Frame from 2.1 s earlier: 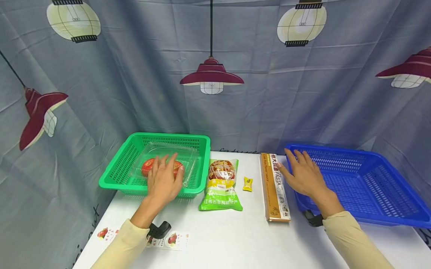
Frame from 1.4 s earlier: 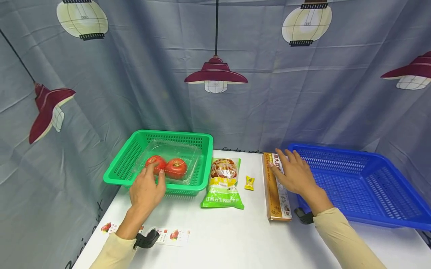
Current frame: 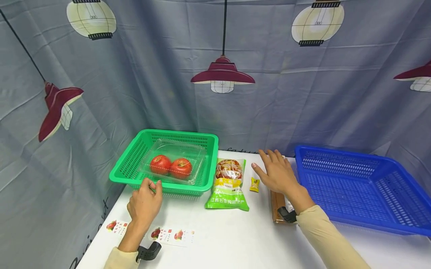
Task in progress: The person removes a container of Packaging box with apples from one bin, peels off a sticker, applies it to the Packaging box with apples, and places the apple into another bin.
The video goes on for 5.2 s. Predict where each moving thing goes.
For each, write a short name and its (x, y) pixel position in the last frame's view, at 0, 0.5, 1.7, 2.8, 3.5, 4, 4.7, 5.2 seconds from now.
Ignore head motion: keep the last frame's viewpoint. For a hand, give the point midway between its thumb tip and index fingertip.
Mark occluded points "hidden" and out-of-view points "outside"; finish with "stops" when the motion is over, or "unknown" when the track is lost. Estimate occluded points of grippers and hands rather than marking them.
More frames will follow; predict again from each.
right hand: (260, 157) (237, 158) (196, 156) (191, 152) (194, 156) (194, 155) (192, 151) (198, 150)

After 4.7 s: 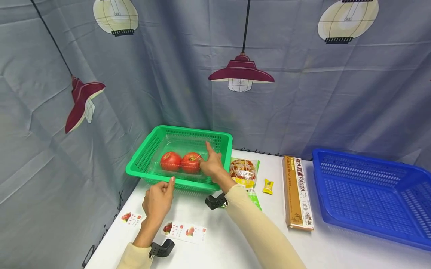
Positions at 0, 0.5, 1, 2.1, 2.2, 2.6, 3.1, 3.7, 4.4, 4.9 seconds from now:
clear plastic box with two red apples: (183, 156) (186, 154) (191, 154) (204, 157) (206, 158) (214, 163) (229, 177) (244, 201) (257, 225) (256, 239)
right hand: (207, 150) (212, 148) (218, 148) (237, 153) (240, 153) (249, 159) (269, 173) (287, 198) (300, 223) (297, 237)

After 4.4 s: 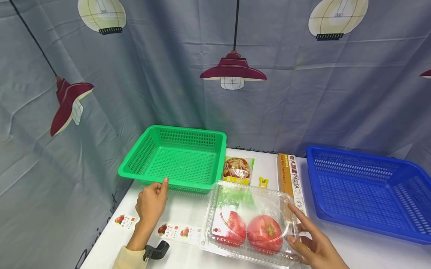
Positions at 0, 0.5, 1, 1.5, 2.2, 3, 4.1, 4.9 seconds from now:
clear plastic box with two red apples: (251, 224) (251, 238) stops
white strip of fruit stickers: (158, 229) (158, 229) (158, 229) (158, 229) (158, 229) (158, 229) (166, 210) (197, 207)
single fruit label sticker: (125, 220) (125, 220) (125, 220) (125, 220) (125, 220) (125, 220) (144, 185) (188, 188)
left hand: (170, 186) (170, 186) (170, 186) (170, 186) (165, 187) (126, 212) (147, 187) (192, 194)
right hand: (293, 221) (291, 235) (290, 239) (290, 240) (294, 241) (305, 239) (302, 242) (303, 242)

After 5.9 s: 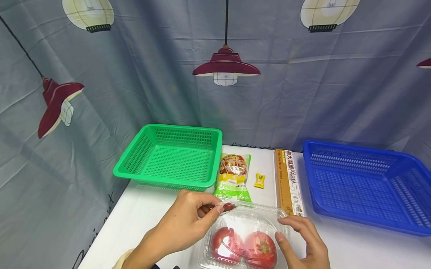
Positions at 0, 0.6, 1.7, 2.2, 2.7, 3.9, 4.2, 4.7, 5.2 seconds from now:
white strip of fruit stickers: (219, 209) (233, 234) (224, 221) (183, 203) (154, 209) (149, 225) stops
single fruit label sticker: (228, 207) (244, 229) (259, 233) (252, 239) stops
left hand: (228, 214) (244, 234) (225, 217) (169, 185) (122, 194) (111, 225) (109, 225) (130, 210) (182, 215)
right hand: (282, 228) (258, 227) (261, 239) (262, 239) (265, 237) (270, 236) stops

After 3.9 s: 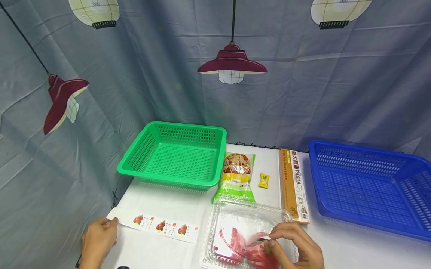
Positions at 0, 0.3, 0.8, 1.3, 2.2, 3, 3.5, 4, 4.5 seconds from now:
single fruit label sticker: (259, 241) (260, 242) (259, 242) (258, 239) (259, 230) (262, 235) (254, 233) stops
left hand: (115, 222) (113, 222) (133, 208) (185, 214) (222, 218) stops
right hand: (275, 239) (276, 241) (275, 241) (275, 237) (271, 223) (267, 220) (257, 219) (256, 222) (253, 225)

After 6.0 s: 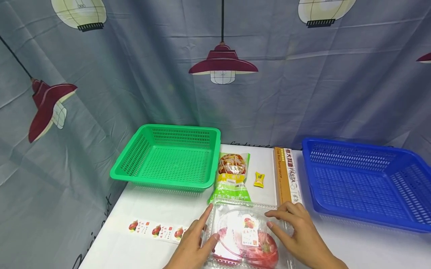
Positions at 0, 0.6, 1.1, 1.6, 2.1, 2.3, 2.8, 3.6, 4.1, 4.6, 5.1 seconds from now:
clear plastic box with two red apples: (246, 238) (247, 237) (247, 237) (247, 237) (248, 236) (248, 237) (249, 236) (267, 220) (289, 206) (316, 185) (340, 179)
single fruit label sticker: (250, 231) (250, 231) (250, 231) (250, 231) (250, 231) (250, 231) (251, 230) (266, 210) (286, 193) (311, 173) (338, 165)
left hand: (219, 219) (219, 219) (220, 220) (220, 222) (221, 222) (221, 223) (220, 223) (233, 201) (250, 185) (274, 164) (303, 156)
right hand: (271, 223) (291, 224) (320, 223) (347, 219) (357, 219) (358, 219) (357, 220) (359, 222) (358, 221) (356, 220) (360, 223)

